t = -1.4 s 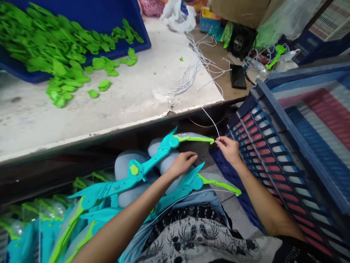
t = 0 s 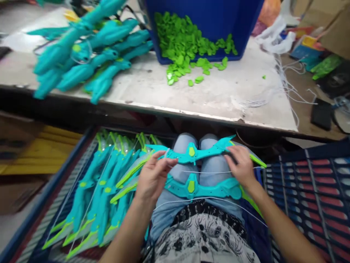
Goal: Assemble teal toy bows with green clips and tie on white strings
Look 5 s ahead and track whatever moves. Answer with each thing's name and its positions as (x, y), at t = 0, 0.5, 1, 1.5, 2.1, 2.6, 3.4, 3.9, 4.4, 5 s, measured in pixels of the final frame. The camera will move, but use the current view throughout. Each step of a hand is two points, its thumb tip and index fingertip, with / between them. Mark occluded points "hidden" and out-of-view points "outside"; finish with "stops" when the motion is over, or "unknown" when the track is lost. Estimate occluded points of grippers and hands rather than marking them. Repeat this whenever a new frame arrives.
teal toy bow with green tips: (191, 152) (209, 151) (211, 149) (210, 148) (188, 150) (190, 152) (189, 150) (188, 150) (194, 151) (199, 148)
white string: (211, 172) (185, 173) (183, 157) (181, 157) (169, 160) (120, 121) (171, 151) (171, 146) (185, 154) hidden
left hand: (168, 158)/(163, 154) (133, 156)/(140, 158) (117, 133)/(122, 136) (115, 130)/(117, 130) (111, 137)/(118, 135) (116, 141)/(123, 141) (94, 138)/(107, 138) (94, 137)/(99, 139) (112, 136)/(115, 139) (119, 184)/(122, 178)
right hand: (224, 158)/(223, 150) (185, 150)/(176, 143) (186, 147)/(180, 141) (187, 149)/(181, 143) (120, 132)/(124, 133) (122, 85)/(124, 89) (106, 136)/(106, 138) (101, 136)/(96, 138) (115, 136)/(118, 141) (128, 150)/(125, 152)

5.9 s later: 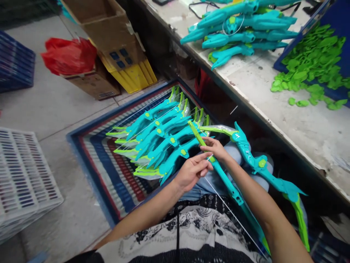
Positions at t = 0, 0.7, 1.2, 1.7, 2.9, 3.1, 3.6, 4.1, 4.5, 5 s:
teal toy bow with green tips: (234, 193) (237, 198) (235, 198) (231, 197) (235, 191) (236, 190) (238, 188) (237, 194) (236, 197) (241, 196)
white string: (232, 213) (211, 196) (215, 192) (210, 190) (228, 184) (233, 183) (236, 183) (229, 190) (218, 194) (218, 192)
left hand: (209, 159)/(211, 156) (191, 128)/(193, 133) (196, 127)/(194, 122) (195, 125)/(194, 123) (197, 111)/(194, 113) (203, 117)/(199, 121) (202, 115)/(202, 120) (206, 120)/(204, 123) (199, 130)/(200, 133) (187, 133)/(189, 130)
right hand: (200, 148)/(199, 139) (202, 149)/(201, 140) (200, 151)/(198, 141) (194, 124)/(194, 125) (200, 122)/(197, 125) (202, 117)/(198, 118) (204, 116)/(197, 116) (208, 119)/(204, 123) (203, 129)/(198, 131) (224, 140)/(221, 139)

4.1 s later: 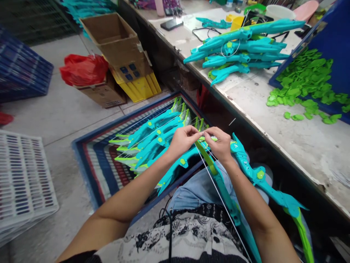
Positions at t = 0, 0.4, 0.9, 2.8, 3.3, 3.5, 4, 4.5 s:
teal toy bow with green tips: (260, 175) (260, 175) (260, 175) (147, 128) (145, 120) (145, 117) (147, 116) hidden
teal toy bow with green tips: (233, 209) (232, 212) (241, 211) (152, 134) (149, 126) (149, 124) (148, 122) hidden
white string: (224, 205) (214, 208) (215, 206) hidden hidden hidden hidden hidden
left hand: (203, 134)/(202, 136) (198, 142)/(199, 145) (186, 145)/(188, 141) (145, 134)/(141, 130) (144, 126)/(140, 121) (143, 124)/(142, 119) (164, 115)/(159, 111) unknown
right hand: (205, 133)/(202, 136) (201, 142)/(196, 143) (221, 153)/(219, 151) (257, 166)/(255, 163) unknown

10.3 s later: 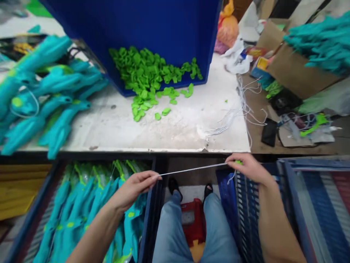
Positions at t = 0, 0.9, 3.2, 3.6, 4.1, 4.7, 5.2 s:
bunch of teal bow bodies: (30, 73) (30, 73) (30, 73) (30, 73) (30, 73) (28, 79) outside
left hand: (161, 176)/(161, 180) (208, 133)/(206, 122) unknown
right hand: (227, 161)/(224, 162) (193, 97)/(196, 93) unknown

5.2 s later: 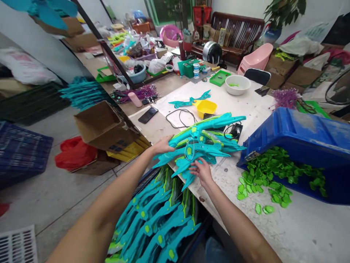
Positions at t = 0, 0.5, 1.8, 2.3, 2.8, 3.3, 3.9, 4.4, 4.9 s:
bunch of teal bow bodies: (200, 131) (202, 142) hidden hidden hidden hidden hidden hidden hidden
bunch of teal bow bodies: (201, 153) (201, 153) (201, 153) (201, 153) (205, 152) (205, 152) (203, 156) (170, 207) outside
left hand: (174, 150)/(173, 135) (172, 164)/(175, 147) outside (168, 174)/(169, 166) (181, 151)/(176, 144) (186, 165)/(182, 151) (194, 159)/(196, 149) (157, 225)/(163, 202) outside
right hand: (194, 159)/(196, 157) (187, 149)/(188, 152) outside (191, 177)/(196, 172) (198, 168)/(202, 167) (192, 163)/(192, 162) (193, 164)/(192, 159) (158, 235)/(161, 217) outside

